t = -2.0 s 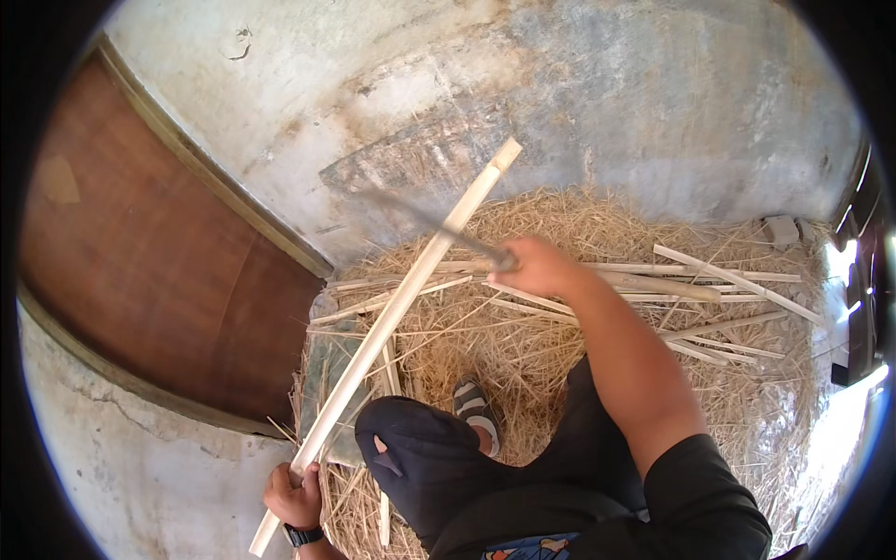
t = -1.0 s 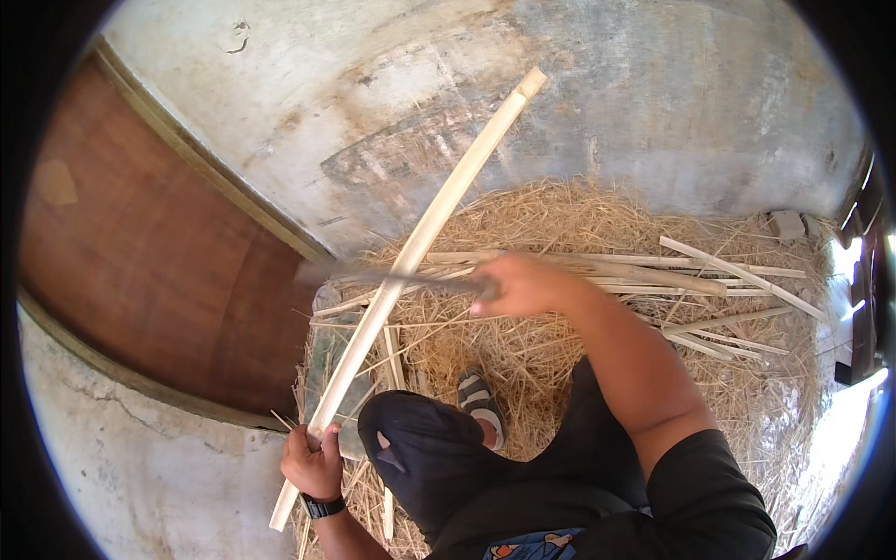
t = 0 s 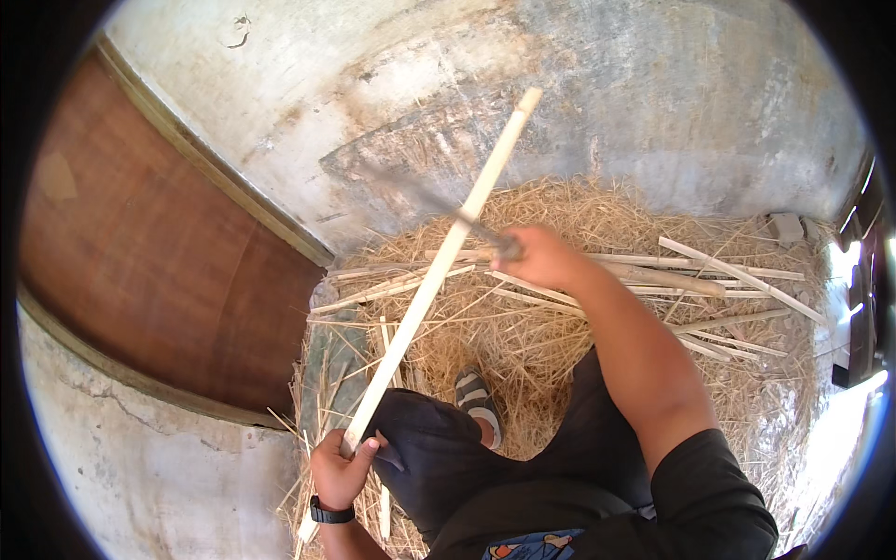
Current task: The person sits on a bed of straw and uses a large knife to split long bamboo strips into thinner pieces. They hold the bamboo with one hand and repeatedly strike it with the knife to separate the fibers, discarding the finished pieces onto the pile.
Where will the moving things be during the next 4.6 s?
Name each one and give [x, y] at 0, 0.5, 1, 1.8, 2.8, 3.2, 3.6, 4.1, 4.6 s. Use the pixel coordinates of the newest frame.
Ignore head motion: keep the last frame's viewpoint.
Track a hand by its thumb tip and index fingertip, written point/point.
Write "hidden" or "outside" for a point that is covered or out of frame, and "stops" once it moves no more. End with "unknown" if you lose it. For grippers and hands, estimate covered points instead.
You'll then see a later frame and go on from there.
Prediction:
long pale bamboo strip: [423, 300] [397, 287] [420, 301] [401, 292] [427, 300] [418, 306] [414, 290] [408, 281] [428, 281]
large machete knife: [445, 209] [427, 230] [411, 290] [462, 189] [404, 332] [399, 332] [405, 277] [402, 305] [407, 292]
left hand: [374, 440]/[353, 440] [371, 432]/[352, 437] [387, 426]/[368, 428] [369, 425]/[344, 430] [383, 424]/[363, 429] [372, 428]/[350, 432] [371, 426]/[350, 431] [371, 426]/[348, 431] [375, 422]/[355, 426]
right hand: [492, 268]/[500, 263] [492, 275]/[492, 257] [492, 302]/[493, 283] [504, 264]/[509, 249] [480, 324]/[479, 306] [473, 334]/[471, 315] [479, 309]/[480, 287] [486, 308]/[479, 282] [487, 303]/[488, 286]

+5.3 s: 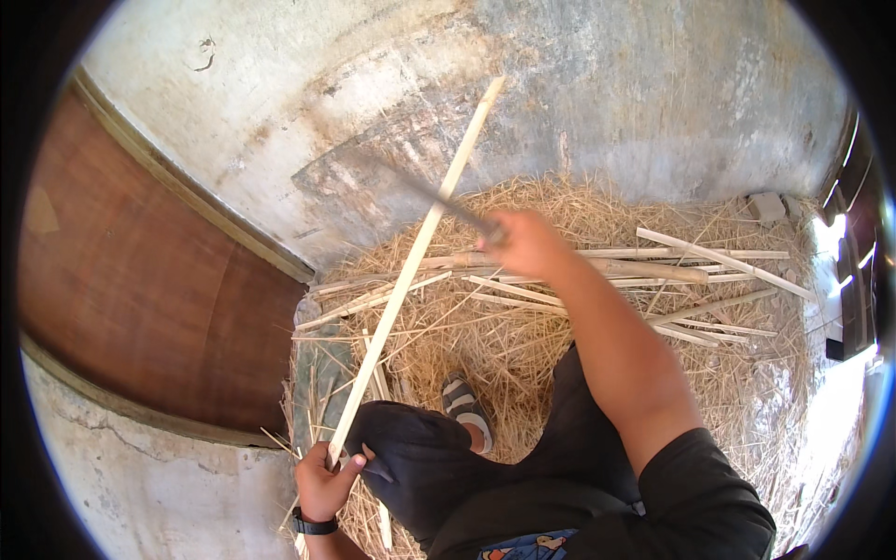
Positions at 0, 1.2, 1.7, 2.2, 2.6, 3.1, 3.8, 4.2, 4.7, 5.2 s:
long pale bamboo strip: [395, 305] [398, 296] [389, 304] [384, 315] [390, 316] [371, 323] [385, 306] [394, 306] [381, 315] [373, 306]
large machete knife: [431, 195] [382, 294] [407, 243] [437, 204] [423, 236] [452, 186] [376, 352] [376, 349] [378, 343] [369, 330]
left hand: [361, 459]/[343, 456] [359, 433]/[347, 430] [356, 440]/[342, 440] [352, 439]/[334, 438] [359, 440]/[339, 436] [350, 442]/[332, 443] [365, 428]/[346, 429] [371, 429]/[352, 432] [357, 443]/[338, 446] [358, 439]/[349, 441]
right hand: [482, 249]/[482, 238] [465, 297]/[467, 287] [469, 281]/[474, 271] [482, 268]/[489, 258] [474, 271]/[480, 261] [485, 250]/[490, 241] [448, 336]/[451, 322] [452, 338]/[451, 318] [454, 338]/[448, 313] [450, 326]/[450, 308]

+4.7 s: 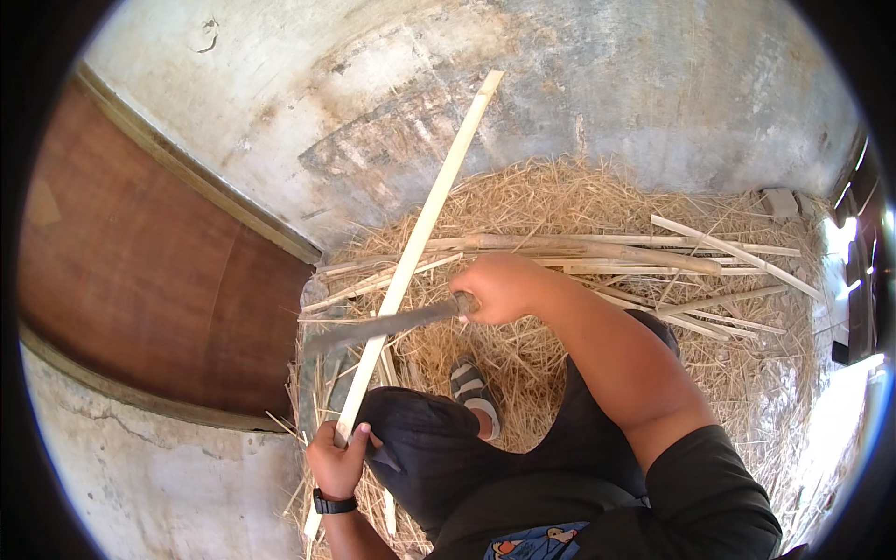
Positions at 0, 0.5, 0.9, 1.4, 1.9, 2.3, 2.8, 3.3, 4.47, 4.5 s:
long pale bamboo strip: [395, 294] [387, 284] [383, 291] [403, 296] [376, 290] [386, 291] [402, 287] [412, 268] [400, 304] [400, 302]
large machete knife: [391, 323] [383, 310] [408, 231] [424, 224] [417, 214] [441, 193] [389, 277] [396, 296] [413, 239] [396, 267]
right hand: [471, 320]/[465, 293] [467, 307]/[467, 288] [474, 280]/[480, 268] [488, 268]/[490, 258] [478, 265]/[481, 251] [484, 256]/[493, 242] [469, 305]/[468, 277] [469, 326]/[467, 301] [479, 286]/[481, 268] [471, 298]/[471, 279]

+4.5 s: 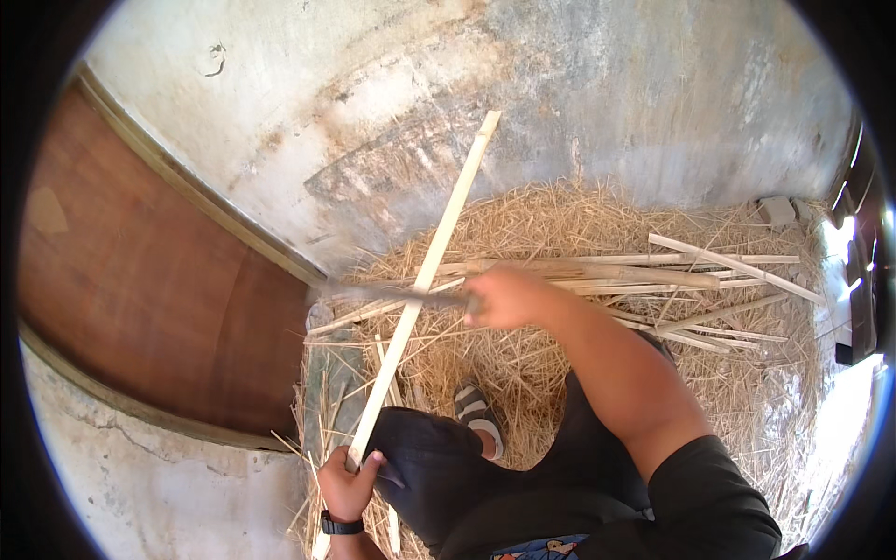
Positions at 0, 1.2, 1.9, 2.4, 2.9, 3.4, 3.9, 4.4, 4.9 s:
long pale bamboo strip: [403, 328] [393, 311] [399, 323] [414, 315] [405, 315] [395, 322] [390, 336] [390, 339] [399, 339]
large machete knife: [399, 294] [453, 200] [395, 319] [386, 337] [392, 330] [426, 248] [469, 198] [468, 186] [461, 213]
left hand: [376, 455]/[360, 456] [363, 462]/[348, 466] [373, 464]/[355, 466] [379, 464]/[357, 467] [388, 467]/[370, 468] [375, 459]/[359, 463] [356, 462]/[338, 466] [350, 461]/[332, 467] [355, 457]/[334, 459]
right hand: [470, 323]/[470, 304] [494, 261]/[502, 247] [469, 333]/[466, 313] [470, 329]/[465, 311] [469, 316]/[467, 304] [487, 280]/[489, 270] [498, 263]/[501, 249] [503, 257]/[509, 249] [492, 275]/[496, 265]

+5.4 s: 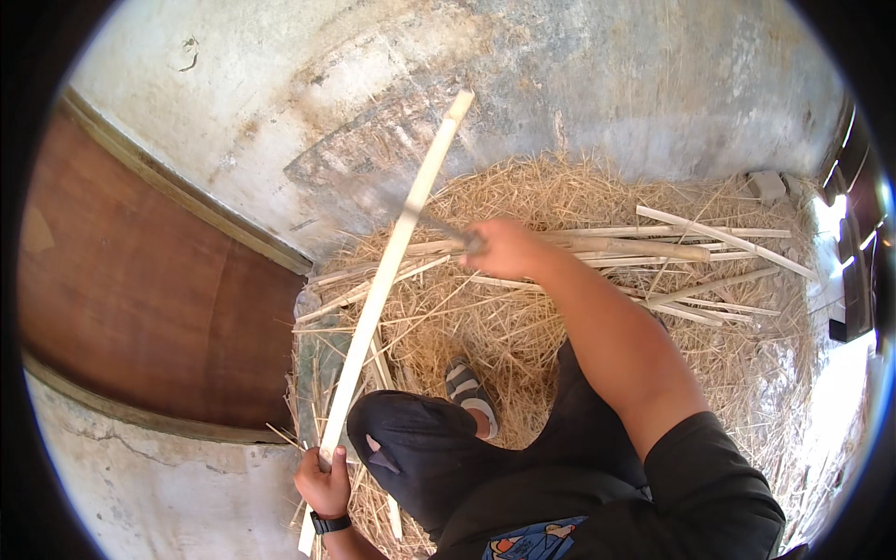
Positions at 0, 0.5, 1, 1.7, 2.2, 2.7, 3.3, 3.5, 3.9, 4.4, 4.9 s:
long pale bamboo strip: [372, 308] [361, 312] [375, 321] [367, 343] [372, 335] [374, 335] [379, 340] [375, 333] [372, 331] [374, 340] [367, 335]
large machete knife: [420, 217] [392, 256] [388, 292] [434, 196] [441, 184] [426, 199] [458, 175] [417, 219] [417, 218] [460, 178] [410, 230]
left hand: [340, 448]/[327, 456] [332, 451]/[319, 460] [333, 447]/[314, 453] [317, 476]/[297, 481] [317, 475]/[300, 479] stops
right hand: [466, 263]/[467, 250] [468, 279]/[466, 263] [470, 287]/[473, 273] [493, 233]/[500, 221] [496, 224]/[504, 216] [486, 236]/[492, 226] [505, 224]/[508, 219] [491, 238]/[494, 228] [490, 237]/[493, 228] [507, 221]/[508, 215] [488, 239]/[487, 237]

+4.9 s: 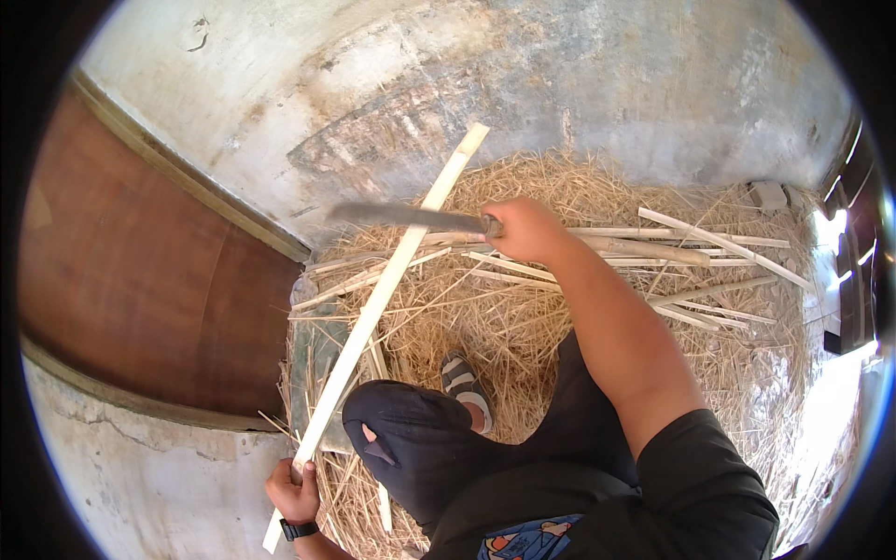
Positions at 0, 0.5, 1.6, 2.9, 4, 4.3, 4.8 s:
long pale bamboo strip: [367, 322] [366, 323] [394, 276] [431, 239] [438, 221] stops
large machete knife: [416, 217] [462, 174] [478, 142] [412, 216] [418, 243] [474, 150] [470, 151]
left hand: [311, 462]/[298, 468] [309, 462]/[299, 470] [333, 373]/[308, 377] [383, 301]/[373, 315] [385, 295]/[377, 311] [378, 297]/[366, 317] [377, 297]/[368, 314]
right hand: [494, 231]/[493, 228] [507, 220]/[510, 210] [464, 224]/[462, 222] [463, 254]/[482, 237] [489, 240]/[493, 233] [517, 202]/[526, 197] [509, 207]/[526, 198]

